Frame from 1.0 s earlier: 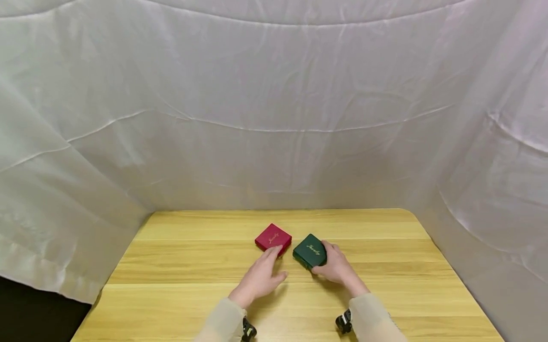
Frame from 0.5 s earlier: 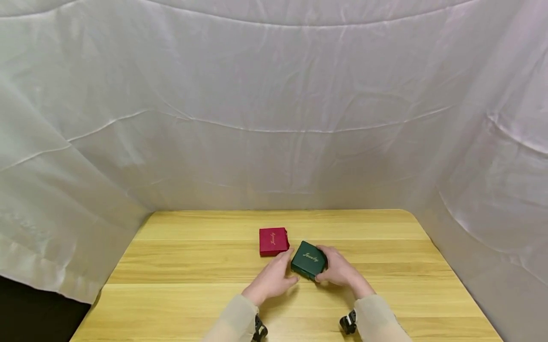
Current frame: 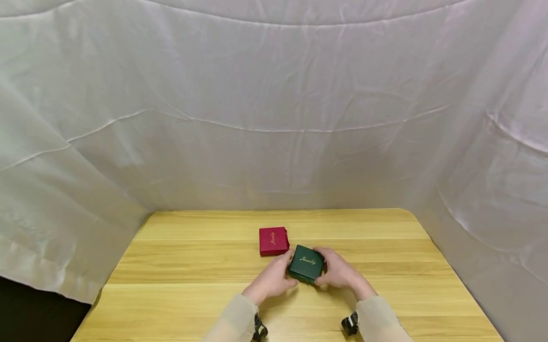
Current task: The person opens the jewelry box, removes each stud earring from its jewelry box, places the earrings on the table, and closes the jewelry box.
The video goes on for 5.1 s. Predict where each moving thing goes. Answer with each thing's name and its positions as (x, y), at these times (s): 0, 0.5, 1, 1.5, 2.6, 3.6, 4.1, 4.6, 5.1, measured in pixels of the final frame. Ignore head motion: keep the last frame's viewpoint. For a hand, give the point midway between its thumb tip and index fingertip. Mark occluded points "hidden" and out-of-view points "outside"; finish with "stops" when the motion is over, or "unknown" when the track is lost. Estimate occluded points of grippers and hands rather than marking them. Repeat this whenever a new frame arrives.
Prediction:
green jewelry box lid: (307, 263) (298, 274) (289, 288) (284, 294) stops
green jewelry box base with black insert: hidden (299, 292) (292, 308) (286, 314) stops
left hand: (297, 264) (289, 275) (280, 290) (275, 296) (278, 295) stops
right hand: (316, 264) (307, 275) (299, 287) (295, 294) stops

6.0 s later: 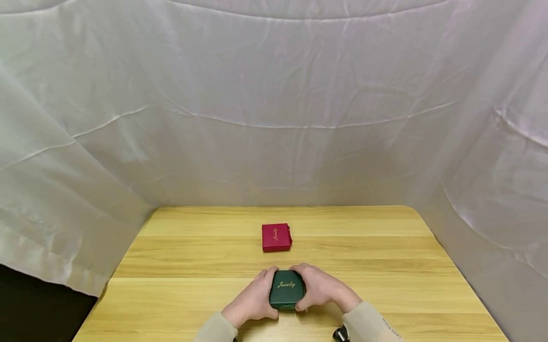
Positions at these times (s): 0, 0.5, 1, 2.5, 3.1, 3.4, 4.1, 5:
green jewelry box lid: (287, 289) (287, 288) (287, 287) (320, 258) (333, 246) (337, 243) stops
right hand: (293, 289) (293, 287) (294, 286) (328, 260) (342, 245) (345, 242) (344, 241) (328, 246)

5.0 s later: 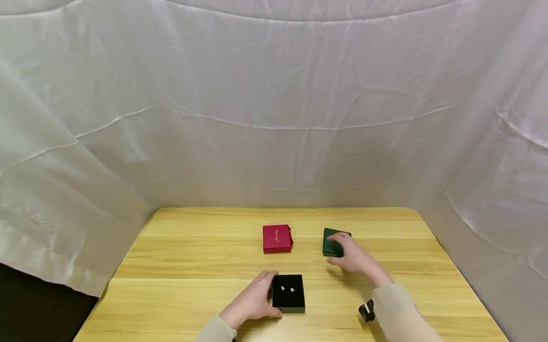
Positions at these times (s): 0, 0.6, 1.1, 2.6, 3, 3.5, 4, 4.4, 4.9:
small silver stud earring: (292, 290) (292, 290) (292, 290) (292, 290) (293, 291) (293, 291) (293, 292) (307, 288) (348, 277)
right hand: (329, 248) (305, 273) (295, 285) (295, 291) (295, 291) (296, 292) (296, 293) (309, 287) (350, 275)

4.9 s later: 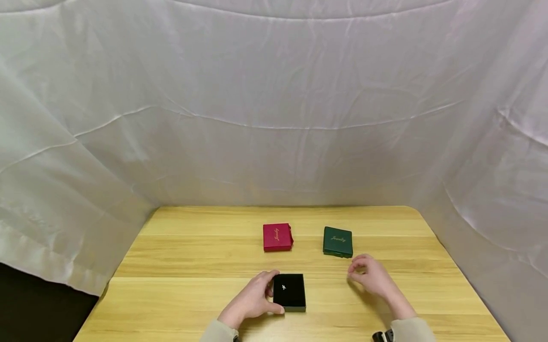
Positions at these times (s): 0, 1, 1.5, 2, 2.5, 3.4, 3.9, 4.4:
small silver stud earring: (348, 276) (371, 284) (371, 284) hidden hidden (371, 285) stops
right hand: (351, 274) (374, 283) (373, 283) (371, 281) (349, 271) (289, 287) stops

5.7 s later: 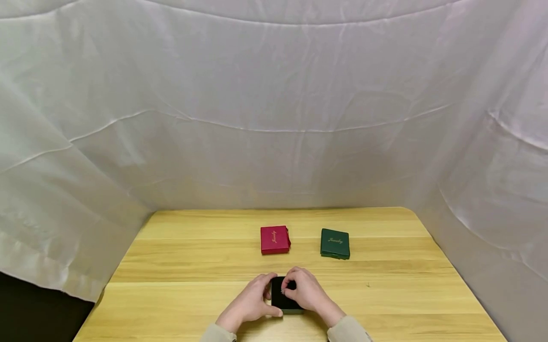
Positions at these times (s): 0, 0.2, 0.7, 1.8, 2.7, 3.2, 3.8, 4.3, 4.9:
small silver stud earring: (283, 291) (283, 291) (285, 292) (351, 280) (366, 286) (365, 287) hidden hidden hidden
right hand: (284, 291) (285, 291) (287, 292) (353, 279) (369, 283) (368, 285) (365, 280) (353, 254) (345, 244)

